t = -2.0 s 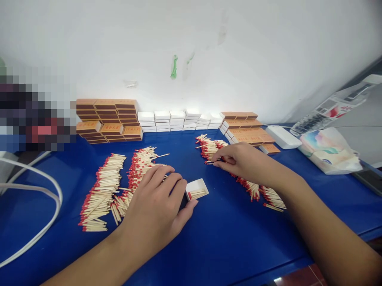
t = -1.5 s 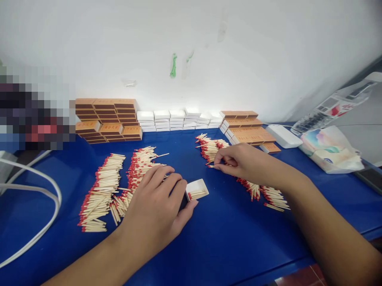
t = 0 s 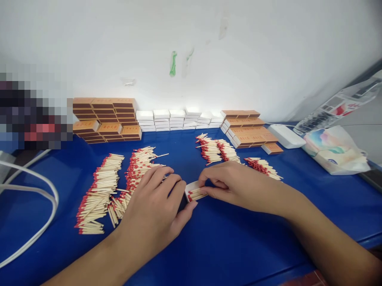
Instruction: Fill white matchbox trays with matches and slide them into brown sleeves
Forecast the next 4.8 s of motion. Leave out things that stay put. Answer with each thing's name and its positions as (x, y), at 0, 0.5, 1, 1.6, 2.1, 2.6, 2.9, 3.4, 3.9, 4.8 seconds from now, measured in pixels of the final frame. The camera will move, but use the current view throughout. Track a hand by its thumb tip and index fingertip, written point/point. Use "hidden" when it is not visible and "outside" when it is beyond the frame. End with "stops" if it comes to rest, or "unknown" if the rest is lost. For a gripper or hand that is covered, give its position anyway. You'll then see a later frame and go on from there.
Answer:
small bunch of red-tipped matches: hidden (210, 165) (212, 163) (216, 167) (194, 193) hidden hidden hidden hidden hidden
right hand: (202, 190)/(205, 193) (213, 161)/(217, 165) (219, 165)/(222, 168) (217, 165)/(221, 170) (198, 191)/(201, 195) (217, 162)/(218, 167) (213, 164)/(218, 169) (219, 162)/(221, 165) (208, 169)/(214, 173) (218, 161)/(216, 165)

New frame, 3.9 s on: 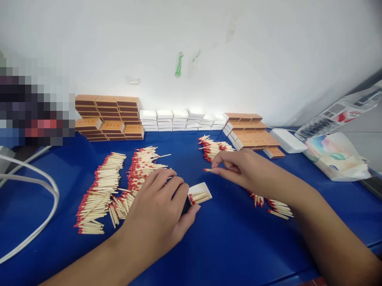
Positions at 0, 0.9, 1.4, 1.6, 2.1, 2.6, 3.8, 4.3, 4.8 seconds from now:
small bunch of red-tipped matches: hidden hidden (215, 165) (215, 166) (213, 167) (206, 175) hidden hidden hidden
small bunch of red-tipped matches: hidden hidden hidden hidden hidden hidden (213, 167) (213, 163) (196, 187)
right hand: (211, 172)/(216, 176) (220, 164)/(218, 168) (221, 164)/(220, 168) (219, 165)/(221, 170) (219, 167)/(221, 172) (211, 175)/(214, 180) (217, 165)/(218, 170) (218, 163)/(218, 167) (202, 184)/(203, 189)

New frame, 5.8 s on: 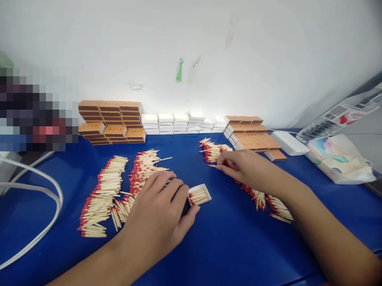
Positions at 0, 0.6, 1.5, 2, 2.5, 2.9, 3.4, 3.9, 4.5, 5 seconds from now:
small bunch of red-tipped matches: (214, 166) (214, 168) (215, 170) (216, 169) (196, 193) hidden hidden hidden hidden hidden
right hand: (219, 165)/(221, 170) (218, 167)/(221, 170) (219, 170)/(224, 175) (219, 168)/(223, 173) (203, 190)/(207, 196) (205, 183)/(206, 187) (217, 163)/(217, 166) (219, 163)/(220, 168) (216, 166)/(217, 169) (213, 164)/(214, 167)

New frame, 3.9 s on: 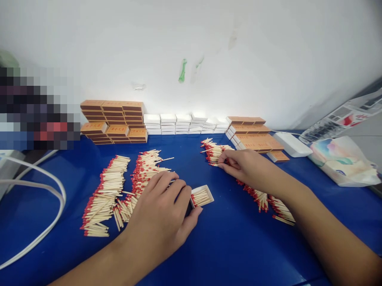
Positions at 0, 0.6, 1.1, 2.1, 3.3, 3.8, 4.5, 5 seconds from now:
small bunch of red-tipped matches: (217, 164) (215, 166) (213, 165) (200, 189) hidden hidden hidden hidden
small bunch of red-tipped matches: hidden hidden hidden hidden (214, 162) (214, 166) (201, 188) hidden
right hand: (221, 164)/(223, 169) (219, 166)/(220, 169) (215, 164)/(217, 168) (208, 186)/(209, 190) (219, 162)/(215, 165) (214, 166)/(217, 168) (207, 184)/(209, 189) (220, 162)/(216, 163)

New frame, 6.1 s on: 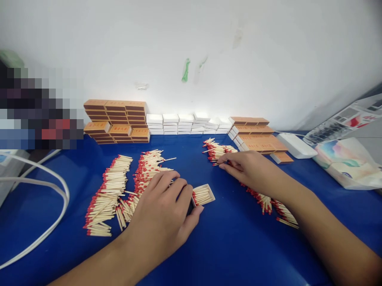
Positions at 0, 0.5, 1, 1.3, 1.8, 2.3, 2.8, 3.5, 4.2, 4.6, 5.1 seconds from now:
small bunch of red-tipped matches: (217, 164) (218, 167) (214, 174) (215, 177) (215, 177) (216, 179) (210, 181) hidden hidden hidden hidden
red-tipped match: hidden hidden (216, 178) (216, 177) (217, 166) (217, 167) (218, 168) (218, 168) (219, 168) (217, 169) (203, 190)
right hand: (222, 164)/(216, 167) (220, 165)/(219, 170) (217, 170)/(218, 175) (219, 173)/(219, 173) (218, 175)/(225, 181) (220, 178)/(226, 181) (214, 180)/(218, 184) (219, 166)/(229, 171) (223, 169)/(230, 174) (221, 169)/(226, 174) (209, 189)/(212, 193)

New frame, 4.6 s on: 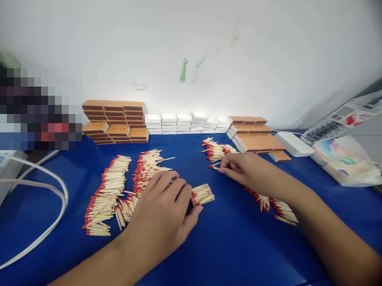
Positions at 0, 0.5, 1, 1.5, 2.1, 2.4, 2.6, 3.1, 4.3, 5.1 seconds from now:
red-tipped match: (215, 168) (202, 189) hidden hidden hidden hidden hidden hidden hidden hidden
small bunch of red-tipped matches: (214, 164) (214, 164) (214, 164) (214, 165) (214, 163) (213, 163) (214, 165) (200, 190) hidden hidden
right hand: (220, 168)/(225, 173) (207, 188)/(211, 192) (214, 175)/(213, 177) (217, 165)/(214, 166) (219, 162)/(216, 165) (219, 163)/(216, 165) (218, 164)/(217, 167) (205, 189)/(205, 194) (221, 161)/(215, 163) (218, 166)/(220, 171)

